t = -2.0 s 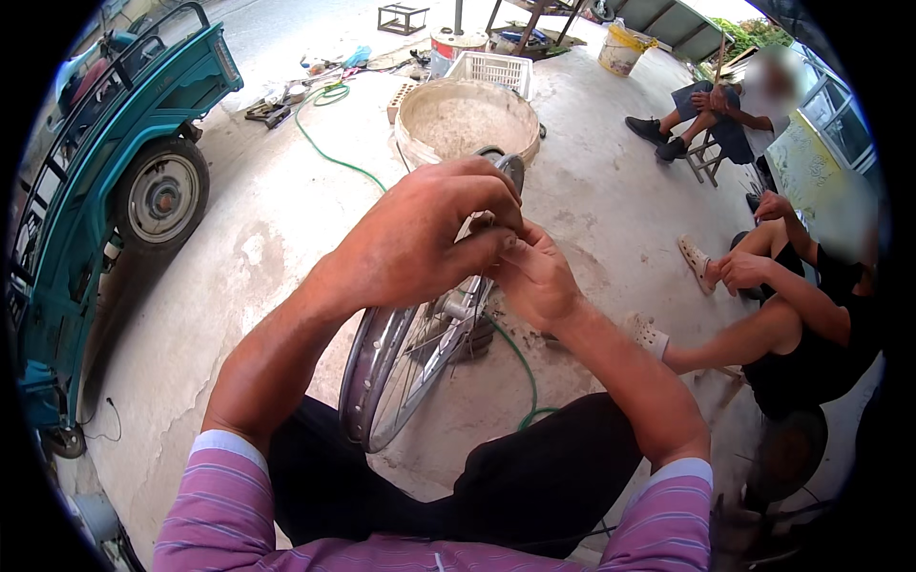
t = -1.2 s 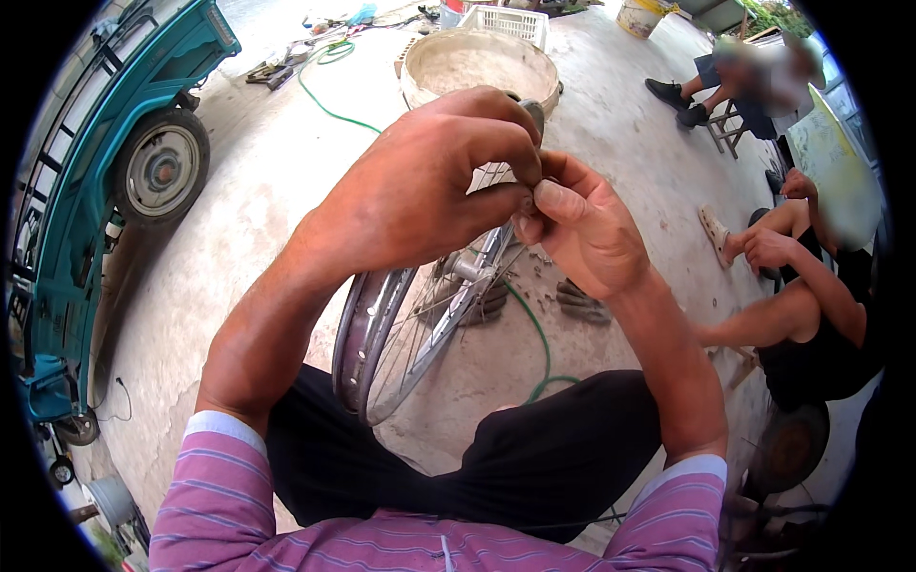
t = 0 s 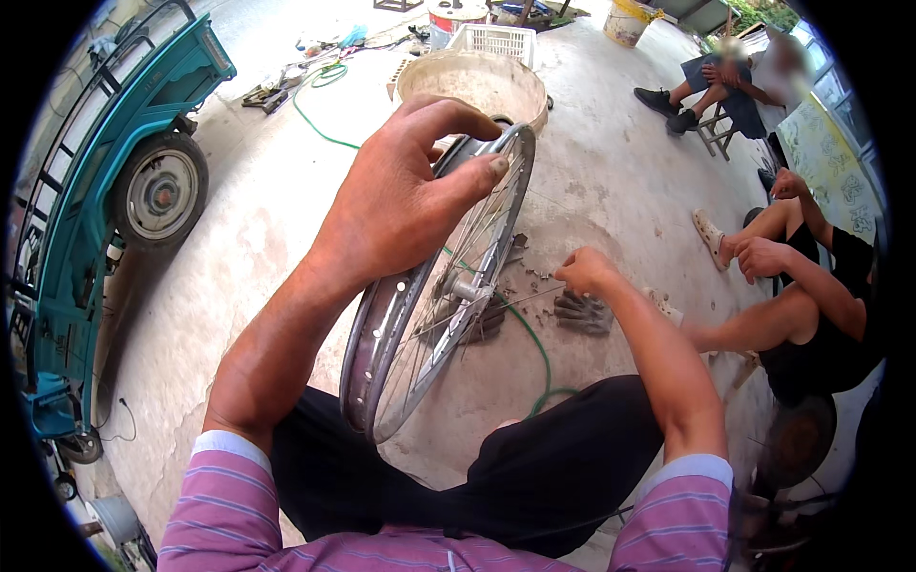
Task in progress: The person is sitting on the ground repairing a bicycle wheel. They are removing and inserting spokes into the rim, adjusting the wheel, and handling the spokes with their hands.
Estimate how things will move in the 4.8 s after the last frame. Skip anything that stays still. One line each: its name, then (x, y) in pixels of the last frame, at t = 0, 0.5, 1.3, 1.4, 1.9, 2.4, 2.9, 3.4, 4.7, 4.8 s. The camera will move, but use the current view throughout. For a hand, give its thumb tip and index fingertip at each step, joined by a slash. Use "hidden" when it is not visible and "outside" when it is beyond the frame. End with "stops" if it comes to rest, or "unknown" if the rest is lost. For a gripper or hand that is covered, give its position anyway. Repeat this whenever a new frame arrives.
silver spoked bicycle wheel: (438, 286) (452, 321) (489, 331) (479, 337) (453, 318) (454, 319) (460, 319) (457, 317) (477, 301) (478, 302)
left hand: (497, 165)/(489, 137) (531, 265)/(545, 225) (542, 344)/(551, 313) (537, 311)/(545, 280) (482, 218)/(492, 208) (486, 229)/(493, 215) (490, 231)/(494, 216) (487, 223)/(494, 210) (476, 219)/(486, 205) (476, 220)/(486, 206)
right hand: (555, 271)/(565, 270) (530, 163)/(532, 166) (528, 176)/(519, 170) (518, 192)/(510, 182) (488, 222)/(477, 206) (485, 245)/(474, 213) (489, 245)/(477, 215) (488, 242)/(473, 214) (475, 230)/(460, 215) (475, 230)/(460, 215)

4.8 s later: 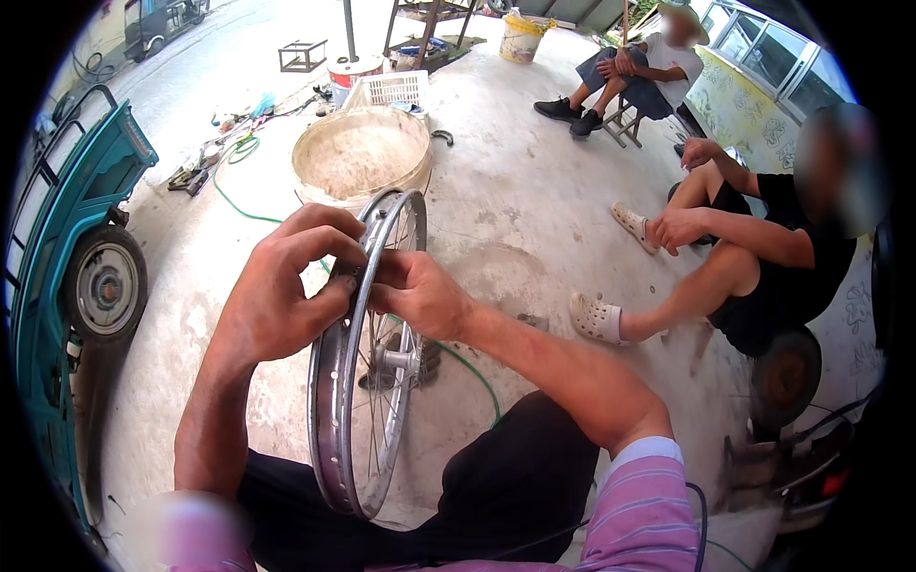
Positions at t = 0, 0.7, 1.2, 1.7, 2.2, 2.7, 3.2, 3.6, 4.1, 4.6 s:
right hand: (357, 289)/(344, 278) (351, 288)/(340, 284) (352, 292)/(346, 289) (352, 291)/(346, 290) (356, 295)/(351, 293) (354, 295)/(349, 296) (356, 293)/(349, 295) (355, 295)/(348, 295) (364, 297)/(346, 279) (368, 292)/(352, 281)

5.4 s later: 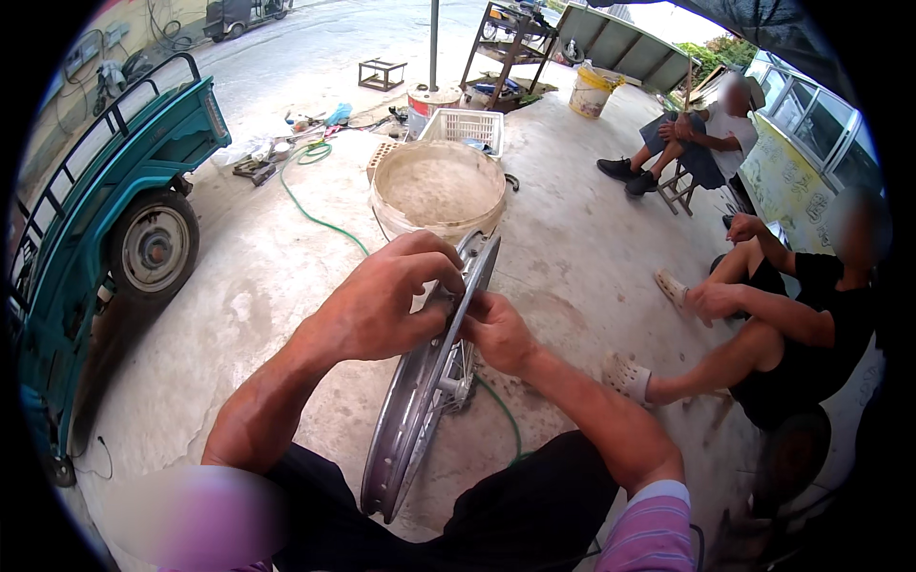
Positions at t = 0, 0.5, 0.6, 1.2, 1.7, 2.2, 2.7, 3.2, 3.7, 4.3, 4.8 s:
silver spoked bicycle wheel: (426, 378) (426, 377) (427, 377) (426, 377) (425, 376) (423, 377) (428, 376) (432, 374) (448, 372) (443, 367) (438, 367)
left hand: (444, 304)/(450, 293) (445, 303)/(449, 293) (447, 303)/(449, 293) (447, 302)/(448, 293) (444, 304)/(446, 294) (443, 302)/(448, 291) (446, 295)/(446, 287) (460, 303)/(468, 291) (463, 307)/(475, 290) (453, 297)/(455, 263) (458, 299)/(456, 267)
right hand: (446, 313)/(429, 298) (447, 314)/(429, 301) (448, 315)/(430, 301) (447, 316)/(429, 300) (446, 313)/(431, 304) (445, 314)/(430, 306) (445, 316)/(430, 306) (465, 299)/(455, 290) (478, 294)/(455, 292) (495, 336)/(494, 329) (535, 350)/(528, 345)

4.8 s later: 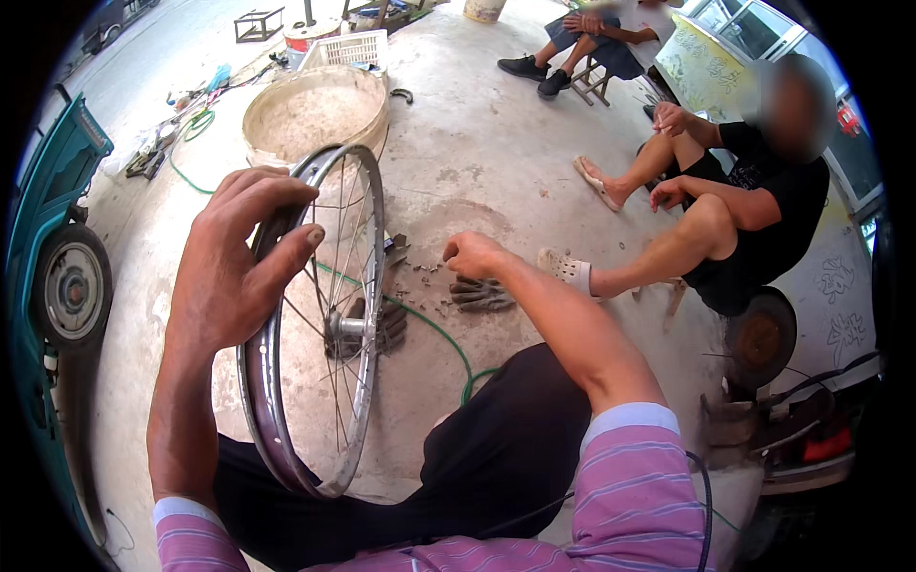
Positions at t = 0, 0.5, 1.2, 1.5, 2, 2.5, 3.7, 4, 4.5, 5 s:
silver spoked bicycle wheel: (315, 323) (295, 334) (309, 342) (305, 355) (306, 330) (303, 319) (298, 325) (300, 324) (296, 323) (291, 314)
left hand: (313, 234)/(308, 195) (313, 228)/(312, 198) (302, 248)/(297, 212) (302, 256)/(299, 207) (303, 254)/(312, 226) (299, 231)/(308, 208) (297, 229)/(303, 207) (295, 229)/(301, 207) (292, 230)/(298, 210) (279, 238)/(290, 213)
right hand: (454, 264)/(446, 260) (416, 234)/(413, 225) (320, 193)/(310, 194) (321, 218)/(312, 218) (323, 231)/(319, 222) (322, 225)/(310, 198) (318, 219)/(303, 197) (320, 224)/(305, 204) (316, 225)/(300, 204) (313, 228)/(291, 214)

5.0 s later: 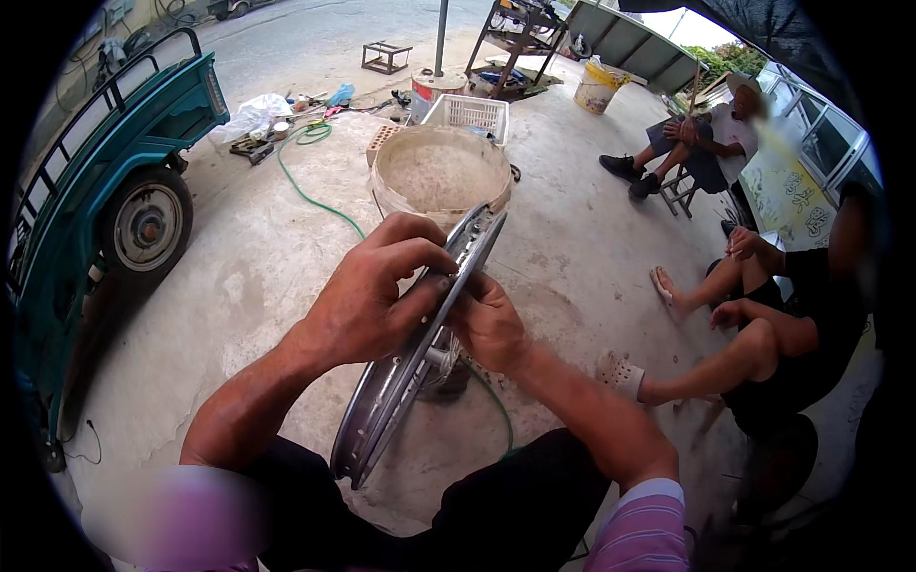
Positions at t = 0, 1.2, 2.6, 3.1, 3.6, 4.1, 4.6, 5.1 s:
left hand: (436, 286)/(451, 270) (441, 295)/(457, 276) (449, 293)/(460, 275) (455, 300)/(459, 281) (456, 290)/(448, 278) (471, 314)/(470, 299) (472, 307)/(480, 295) (474, 305)/(490, 276)
right hand: (454, 286)/(437, 266) (453, 291)/(440, 272) (449, 302)/(430, 293) (447, 303)/(427, 301) (447, 305)/(428, 304) (446, 305)/(431, 297) (488, 301)/(461, 306) (525, 273)/(514, 290)

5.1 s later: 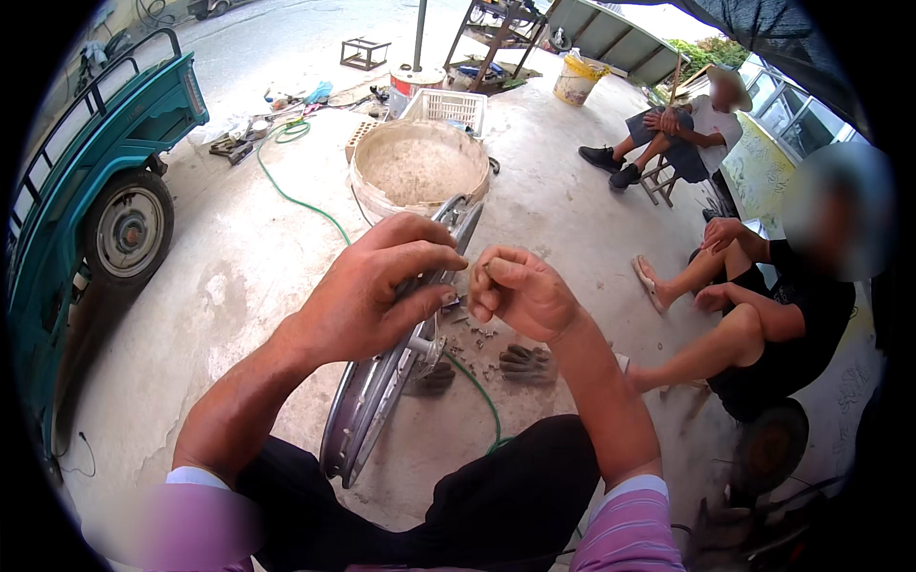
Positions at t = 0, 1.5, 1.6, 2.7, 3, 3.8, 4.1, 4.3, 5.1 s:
silver spoked bicycle wheel: (395, 350) (400, 370) (402, 365) (392, 374) (397, 375) (396, 362) (394, 362) (394, 360) (381, 366)
left hand: (444, 292)/(458, 262) (430, 300)/(447, 263) (430, 298)/(447, 262) (438, 291)/(433, 278) (436, 291)/(431, 276) (424, 298)/(422, 285) (427, 299)/(410, 289) (427, 290)/(414, 280) (444, 307)/(438, 295)
right hand: (495, 257)/(485, 275) (446, 270)/(428, 267) (445, 270)/(428, 267) (453, 286)/(434, 275) (450, 290)/(428, 281) (433, 297)/(412, 291) (429, 295)/(408, 293) (431, 295)/(411, 296) (466, 280)/(440, 279)

